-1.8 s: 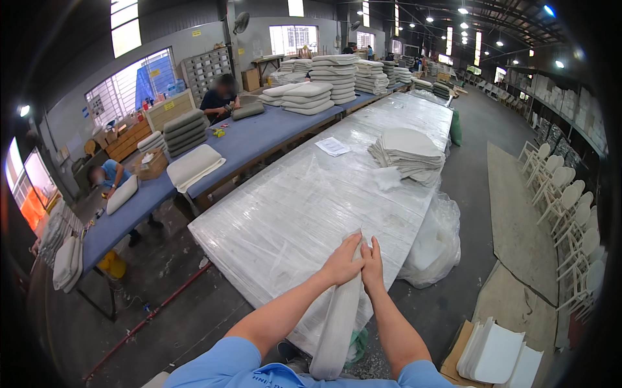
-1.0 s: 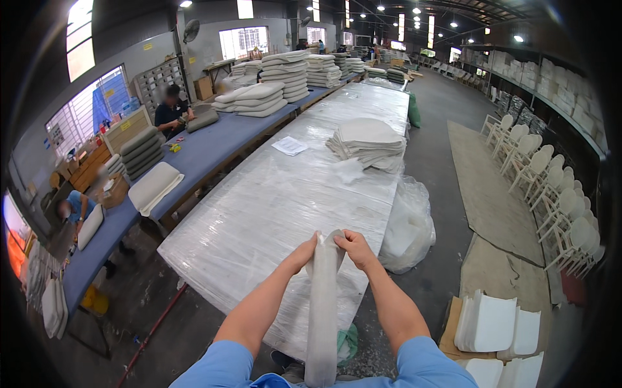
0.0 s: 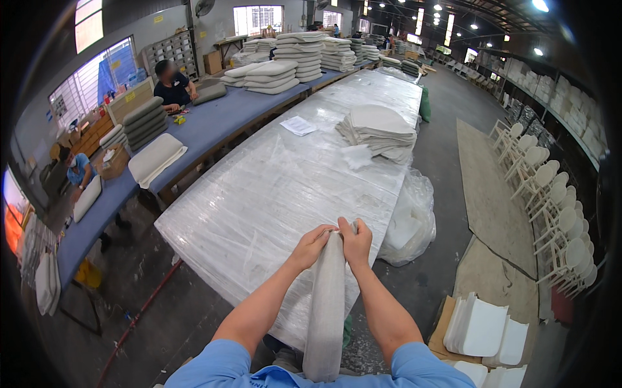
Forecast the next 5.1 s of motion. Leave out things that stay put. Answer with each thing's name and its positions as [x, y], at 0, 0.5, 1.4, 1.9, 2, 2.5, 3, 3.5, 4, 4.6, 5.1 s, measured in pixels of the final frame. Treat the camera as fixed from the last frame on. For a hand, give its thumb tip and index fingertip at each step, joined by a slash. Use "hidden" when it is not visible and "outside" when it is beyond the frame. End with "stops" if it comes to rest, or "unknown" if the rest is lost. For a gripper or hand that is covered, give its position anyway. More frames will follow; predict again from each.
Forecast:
grey fabric-covered cushion: [327, 308] [327, 307] [330, 306] [330, 304] [329, 306] [325, 300] [326, 301] [325, 297] [327, 298] [316, 298] [329, 283]
left hand: [329, 231]/[338, 228] [328, 223]/[335, 234] [327, 231]/[329, 224] [333, 211]/[330, 220] [333, 206]/[330, 217] [322, 228]/[322, 228] [328, 224]/[334, 231] [324, 217]/[332, 230] [328, 215]/[332, 230] [333, 208]/[340, 228] [302, 309]/[301, 316]
right hand: [341, 218]/[351, 235] [337, 210]/[342, 217] [347, 222]/[339, 224] [350, 226]/[339, 238] [350, 227]/[341, 240] [345, 238]/[345, 226] [344, 210]/[340, 217] [334, 203]/[340, 218] [329, 197]/[340, 213] [316, 271]/[320, 267] [366, 226]/[357, 229]

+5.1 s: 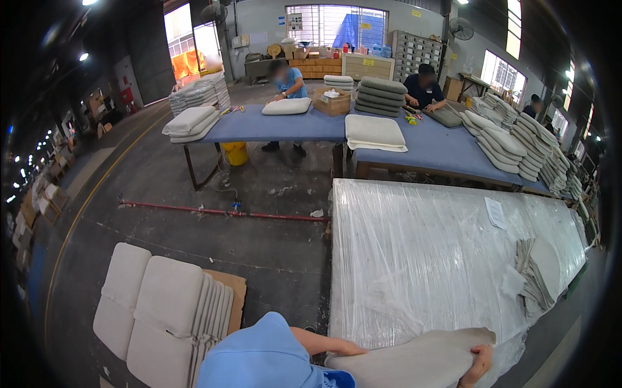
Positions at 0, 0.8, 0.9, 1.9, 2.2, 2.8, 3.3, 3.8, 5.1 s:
grey fabric-covered cushion: [413, 361] [390, 337] [392, 335] [422, 356] [417, 355] [417, 357] [417, 368] [438, 357] outside
left hand: [373, 354]/[363, 355] [378, 322]/[383, 302] [380, 322]/[385, 299] [392, 379]/[412, 350] [400, 367]/[416, 342] outside/[386, 363] outside/[379, 373] [401, 363]/[426, 331] outside/[413, 387]
right hand: [481, 351]/[474, 347] [414, 347]/[409, 342] [408, 347]/[402, 342] [411, 363]/[435, 352] [423, 352]/[442, 343] [434, 352]/[449, 342] [420, 385]/[433, 370] [461, 345]/[454, 346] outside

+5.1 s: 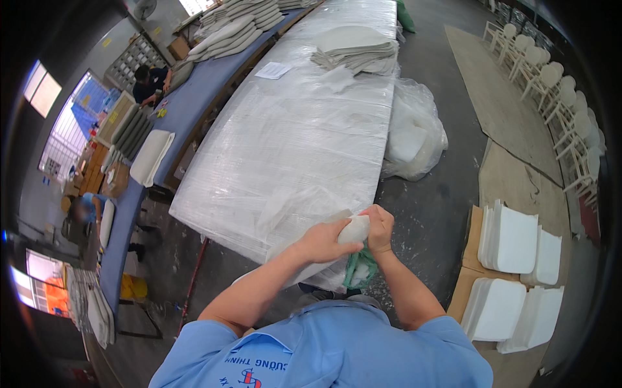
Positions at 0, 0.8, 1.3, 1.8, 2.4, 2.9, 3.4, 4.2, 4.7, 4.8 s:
grey fabric-covered cushion: [340, 247] [332, 281] [334, 283] [328, 283] [330, 284] [327, 284] [326, 284] [319, 279] stops
left hand: [355, 245]/[351, 222] [315, 254]/[311, 250] [309, 242]/[304, 238] [303, 235]/[298, 233] [312, 231]/[314, 238] [309, 228]/[309, 234] [307, 237]/[304, 243] [283, 236]/[282, 247] [275, 245]/[272, 251] [273, 245]/[270, 252]
right hand: [372, 209]/[362, 217] [353, 252]/[358, 236] [331, 230]/[329, 224] [329, 228]/[329, 225] [324, 229]/[331, 232] [322, 219]/[327, 226] [324, 224]/[332, 226] [331, 216]/[337, 221] stops

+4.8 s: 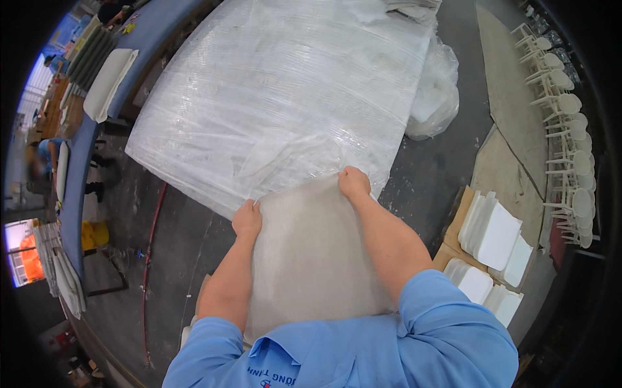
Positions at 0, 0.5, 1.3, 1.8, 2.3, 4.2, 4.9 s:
grey fabric-covered cushion: [311, 254] [310, 254] [306, 225] [308, 221] [307, 250] outside outside
left hand: [259, 202]/[253, 209] [256, 199]/[254, 205] [181, 237]/[205, 222] [202, 237]/[222, 225] [248, 247]/[251, 239] outside outside
right hand: [341, 175]/[345, 177] [340, 173]/[343, 177] [429, 168]/[392, 173] [408, 164]/[384, 173] [334, 207]/[323, 215] [309, 374]/[305, 362] outside

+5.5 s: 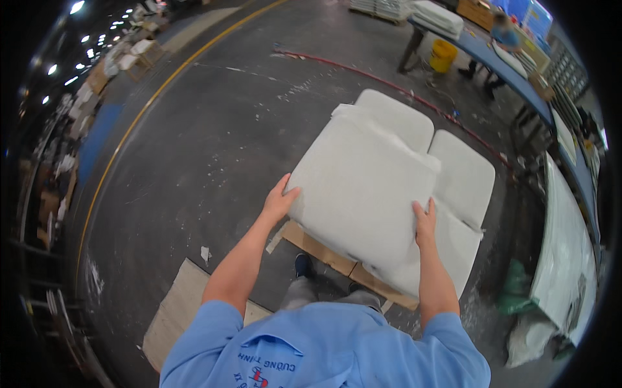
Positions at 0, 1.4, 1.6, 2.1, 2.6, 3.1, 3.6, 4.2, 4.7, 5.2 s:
grey fabric-covered cushion: [362, 189] [353, 197] [354, 196] [358, 196] [359, 205] [359, 205] hidden hidden hidden hidden
left hand: [299, 193]/[289, 178] [306, 186]/[303, 188] [306, 189]/[301, 188] [309, 189]/[303, 186] [304, 220]/[307, 204] [410, 298]/[405, 287] [467, 306]/[460, 299] [511, 322]/[506, 316] [510, 362]/[507, 356] [510, 361]/[507, 354]
right hand: [411, 205]/[425, 199] [380, 234]/[384, 239] [380, 236]/[384, 240] [376, 240]/[383, 246] [357, 345]/[354, 354] [407, 367]/[405, 368] outside outside outside outside

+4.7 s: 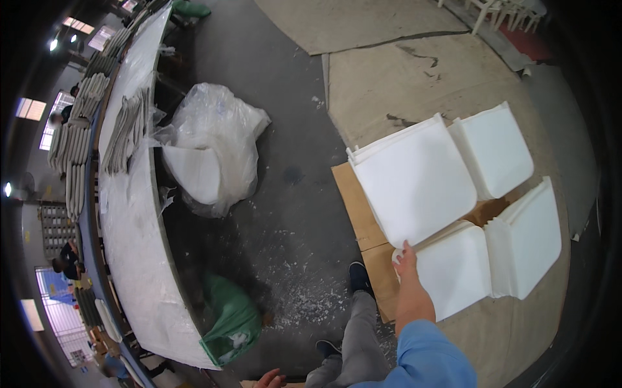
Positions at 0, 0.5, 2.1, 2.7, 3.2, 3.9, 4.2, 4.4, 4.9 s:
white foam seat pad: [415, 182] [415, 180] [127, 272] [150, 272] [157, 273] [136, 268] stops
wad of white fiber batting: hidden hidden [118, 191] [118, 191] [118, 191] [109, 199] [121, 215] [128, 213] [111, 230]
left hand: [277, 377]/[277, 370] [277, 375]/[278, 372] [149, 313]/[155, 314] [171, 296]/[167, 298] [159, 298]/[166, 301] [127, 240]/[136, 243] [125, 226]/[131, 225] [130, 228]/[135, 227] [115, 252]/[111, 248]
right hand: [403, 235]/[402, 240] [421, 221]/[415, 220] [98, 238]/[97, 234] [161, 205]/[167, 203] [132, 187]/[137, 183] [117, 217]/[116, 216] [130, 226]/[128, 226] [137, 216]/[143, 214] [118, 222]/[122, 226]

